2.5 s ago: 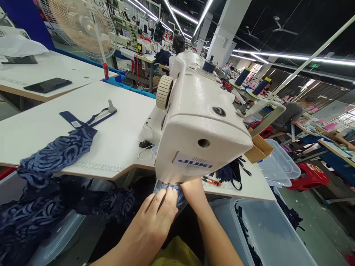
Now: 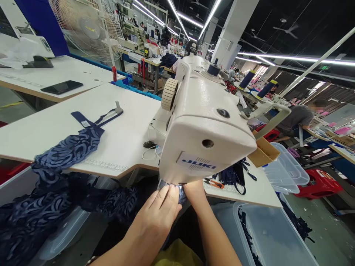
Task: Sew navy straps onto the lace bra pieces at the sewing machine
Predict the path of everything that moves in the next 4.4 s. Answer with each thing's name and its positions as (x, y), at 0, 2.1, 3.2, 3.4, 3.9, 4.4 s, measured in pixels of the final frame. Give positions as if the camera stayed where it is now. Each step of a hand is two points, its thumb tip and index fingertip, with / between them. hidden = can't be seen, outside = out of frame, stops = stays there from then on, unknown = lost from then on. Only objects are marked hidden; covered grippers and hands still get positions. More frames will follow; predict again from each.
navy lace bra piece with strap: (179, 194) (187, 225) (182, 235) (181, 235) (184, 247) (185, 232)
left hand: (177, 203)/(180, 190) (178, 220)/(178, 208) (173, 224)/(181, 224) (176, 226)/(175, 235) (173, 233)/(171, 240) (176, 224)/(171, 221)
right hand: (179, 167)/(173, 161) (202, 209)/(199, 203) (187, 224)/(180, 222) (187, 222)/(182, 224) (191, 220)/(186, 212) (198, 227)/(185, 216)

